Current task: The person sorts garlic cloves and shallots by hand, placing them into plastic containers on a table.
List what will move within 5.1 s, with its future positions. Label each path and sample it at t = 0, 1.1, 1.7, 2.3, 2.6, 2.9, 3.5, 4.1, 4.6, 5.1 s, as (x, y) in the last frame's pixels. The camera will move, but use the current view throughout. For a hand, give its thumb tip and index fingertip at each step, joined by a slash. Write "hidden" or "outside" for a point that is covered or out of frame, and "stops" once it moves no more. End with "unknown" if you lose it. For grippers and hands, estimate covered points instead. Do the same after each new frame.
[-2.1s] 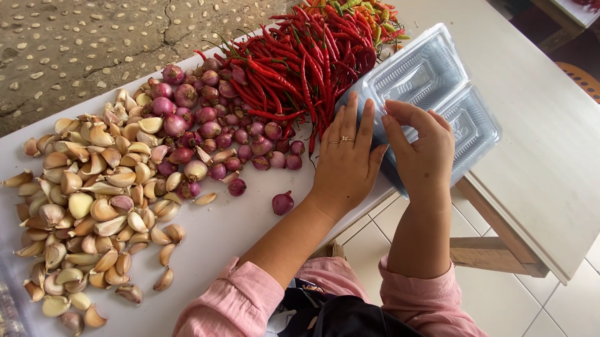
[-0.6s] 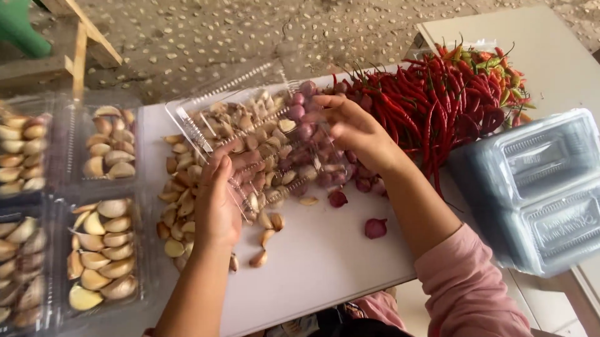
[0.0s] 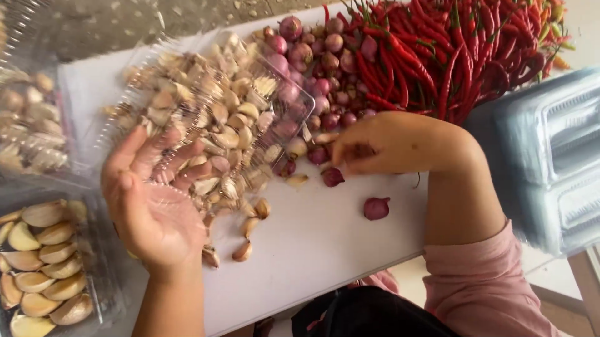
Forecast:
clear plastic clamshell container: (206, 117) (253, 112) (260, 120) (192, 101) (223, 109) (230, 109) (265, 125) (264, 127) (218, 96) (263, 123)
large purple shallot: (376, 208) (300, 187) (251, 166) (188, 155) (203, 154) (214, 156) (249, 167) (253, 167) (212, 159) (236, 168)
small magenta shallot: (332, 176) (332, 176) (332, 176) (332, 176) (332, 176) (332, 197) (270, 187) (272, 197) (230, 190) (259, 197)
left hand: (129, 176)/(139, 131) (260, 194)/(232, 119) (256, 178)/(264, 147) (184, 160)/(171, 125) (199, 159)/(198, 126) (214, 162)/(219, 142) (252, 175)/(247, 139) (266, 181)/(247, 139) (209, 172)/(221, 146) (228, 174)/(241, 180)
right hand: (346, 170)/(341, 174) (307, 210)/(289, 175) (258, 184)/(253, 157) (329, 187)/(322, 181) (343, 194)/(326, 174) (331, 208)/(335, 193) (270, 200)/(280, 182) (270, 207)/(271, 189) (325, 108)/(330, 101) (402, 83)/(409, 70)

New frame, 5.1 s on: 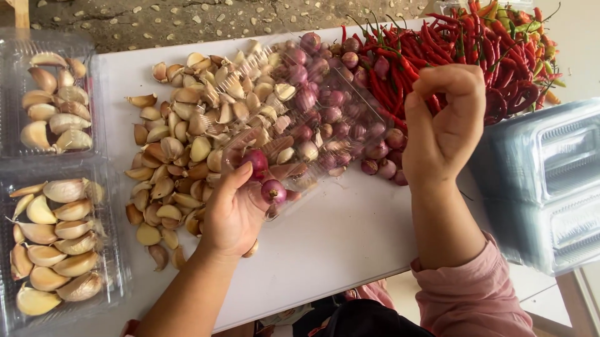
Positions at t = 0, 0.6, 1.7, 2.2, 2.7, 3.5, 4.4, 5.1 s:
clear plastic clamshell container: (286, 122) (316, 135) (307, 132) (308, 134) (280, 121) stops
large purple shallot: (254, 163) (296, 180) (293, 177) (286, 175) (270, 167) stops
small magenta shallot: (273, 192) (310, 201) hidden hidden (296, 183) (287, 189) (289, 189) (294, 189)
left hand: (249, 166)/(260, 173) (280, 170)/(311, 158) (267, 167)/(301, 143) (296, 181)/(296, 150) (276, 172)/(274, 137) stops
right hand: (418, 94)/(426, 82) (305, 187)/(297, 162) (303, 188)/(297, 163) (295, 188)/(298, 168) (294, 193)/(293, 174) (294, 195)/(291, 179) (290, 198)/(293, 182) (296, 201)/(289, 179)

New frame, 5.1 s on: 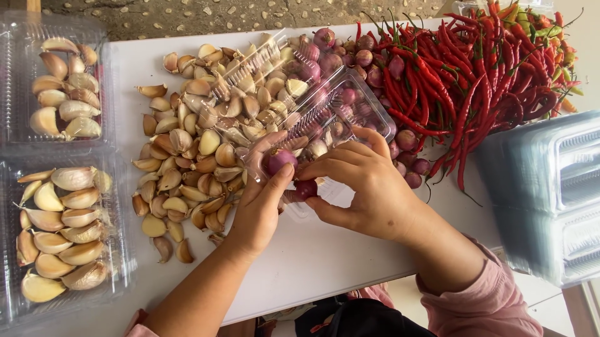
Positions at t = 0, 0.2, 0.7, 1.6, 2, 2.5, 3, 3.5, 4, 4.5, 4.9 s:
clear plastic clamshell container: (293, 120) (294, 119) (300, 122) (304, 122) (307, 123) (270, 91) (268, 100) (315, 118) (320, 133) stops
large purple shallot: (281, 163) (282, 163) (284, 162) (288, 163) (288, 165) (235, 145) (241, 149) (285, 168) (304, 176) (300, 174) (300, 173)
small magenta shallot: (306, 188) (304, 190) (302, 193) (303, 190) (303, 194) (259, 173) (265, 174) (307, 194) (320, 204) (317, 201) (317, 200)
reddish-brown shallot: hidden hidden hidden hidden hidden hidden hidden (423, 91) (332, 161) (329, 164) (330, 167)
left hand: (287, 167)/(285, 134) (286, 168)/(284, 135) (288, 166)/(288, 137) (289, 165)/(293, 137) (302, 176)/(292, 137) (251, 161)/(232, 116) (256, 161)/(239, 123) (303, 183)/(295, 147) (320, 188)/(312, 149) (315, 185)/(307, 150) (315, 184)/(307, 149)
right hand: (307, 200)/(301, 178) (306, 201)/(305, 184) (307, 203)/(299, 191) (311, 191)/(309, 184) (327, 174)/(315, 174) (387, 107)/(379, 104) (342, 120)/(341, 107) (451, 86)/(433, 67) (326, 163)/(343, 156) (321, 177)/(338, 157) (324, 184)/(330, 158)

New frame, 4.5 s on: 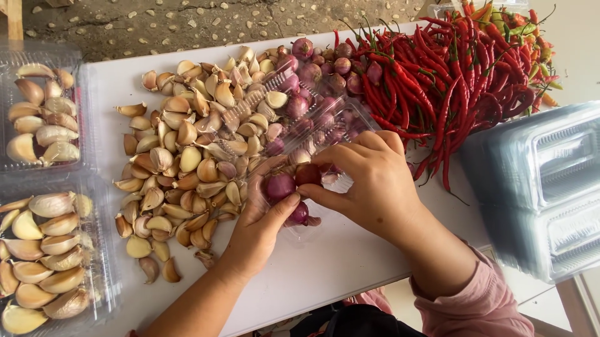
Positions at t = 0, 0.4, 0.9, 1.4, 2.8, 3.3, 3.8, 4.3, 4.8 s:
clear plastic clamshell container: (295, 145) (296, 144) (295, 144) (291, 138) (271, 127) (296, 144) stops
large purple shallot: (279, 186) (280, 186) (280, 185) (275, 180) (244, 173) (272, 183) stops
small magenta shallot: (298, 213) (298, 212) (297, 212) (291, 207) (267, 200) (289, 210) stops
reddish-brown shallot: (307, 175) (308, 178) (305, 170) (303, 169) (273, 158) (299, 169) stops
small violet shallot: hidden hidden hidden hidden (341, 247) (314, 194) (314, 189) (310, 190) (309, 193)
left hand: (295, 197)/(286, 161) (295, 196)/(286, 161) (293, 196)/(288, 160) (288, 189)/(280, 151) (260, 185)/(250, 148) (285, 191)/(276, 156) stops
right hand: (300, 189)/(315, 167) (303, 195)/(308, 169) (307, 183)/(312, 165) (328, 165)/(317, 159) (366, 256)/(335, 264) (317, 204)/(295, 191) (320, 196)/(306, 181) (306, 195)/(303, 185) (316, 181)/(308, 165)

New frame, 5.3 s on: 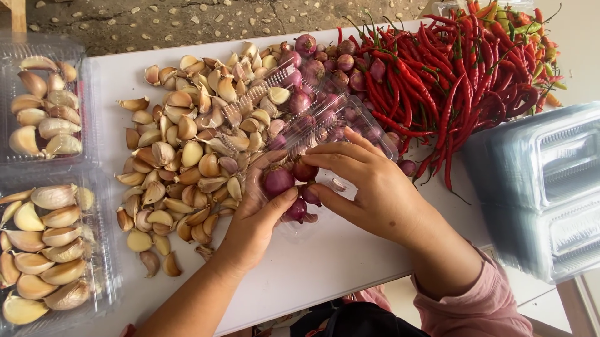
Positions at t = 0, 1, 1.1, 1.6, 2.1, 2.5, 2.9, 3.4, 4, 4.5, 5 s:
clear plastic clamshell container: (302, 145) (284, 124) (284, 124) (268, 119) (264, 119) (262, 117) (275, 125) (279, 123) (284, 127) (285, 127) (267, 124)
large purple shallot: (278, 182) (252, 173) (251, 172) (241, 169) (238, 168) (236, 168) (250, 169) (261, 172) (267, 177) (268, 175) (240, 166)
small magenta shallot: (296, 209) (272, 199) (271, 198) (263, 195) (260, 195) (258, 194) (270, 195) (277, 199) (284, 204) (284, 201) (260, 193)
reddish-brown shallot: (305, 170) (279, 154) (278, 153) (267, 148) (264, 148) (261, 147) (277, 152) (288, 159) (294, 164) (295, 163) (269, 149)
small violet shallot: (310, 194) (291, 181) (289, 180) (281, 175) (277, 174) (275, 172) (288, 177) (296, 184) (302, 188) (302, 187) (279, 174)
round pinkish-red shallot: hidden hidden hidden hidden hidden hidden (430, 66) (313, 129) (306, 141) (309, 142) (294, 132)
left hand: (293, 191)/(284, 155) (257, 178)/(248, 147) (254, 177)/(249, 145) (240, 172)/(243, 143) (238, 172)/(246, 151) (233, 170)/(235, 138) (254, 172)/(254, 142) (266, 176)/(264, 146) (274, 176)/(275, 145) (273, 175)/(276, 143) (241, 169)/(241, 141)
right hand: (312, 190)/(304, 158) (399, 115)/(383, 108) (373, 144)/(386, 134) (354, 133)/(354, 125) (328, 132)/(333, 104) (336, 124)/(346, 103) (461, 74)/(450, 56) (314, 141)/(309, 128) (306, 153)/(301, 141) (310, 154)/(311, 140) (352, 97)/(348, 87)

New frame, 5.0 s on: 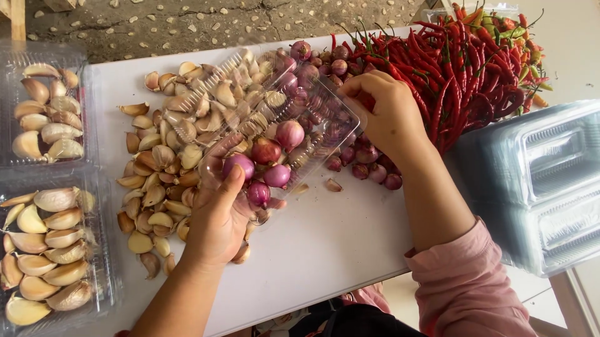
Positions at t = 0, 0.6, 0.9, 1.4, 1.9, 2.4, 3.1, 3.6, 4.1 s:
clear plastic clamshell container: (264, 126) (269, 127) (270, 128) (279, 134) stops
large purple shallot: (238, 168) (243, 169) (245, 169) (264, 175) stops
small magenta shallot: (258, 194) (262, 196) (264, 195) (280, 200) stops
reddish-brown shallot: (266, 151) (271, 153) (271, 153) (290, 163) stops
small violet shallot: (277, 175) (281, 178) (282, 177) (298, 186) stops
round pinkish-red shallot: (290, 134) (293, 137) (293, 138) (311, 149) (307, 145) (302, 141) stops
small dark purple shallot: hidden hidden hidden (348, 147) (344, 149) (328, 138) (318, 170) (315, 167) (314, 162)
left hand: (240, 170)/(239, 144) (244, 172)/(243, 143) (247, 169)/(247, 143) (270, 177)/(269, 148) (274, 177)/(274, 147) (272, 176)/(271, 143) stops
right hand: (345, 100)/(341, 91) (353, 132)/(350, 139) (372, 104)/(353, 90) (310, 162)/(324, 142) (307, 160)/(310, 134) (325, 152)/(320, 131) (319, 161)/(322, 152) (315, 169)/(321, 159) (316, 174)/(319, 152)

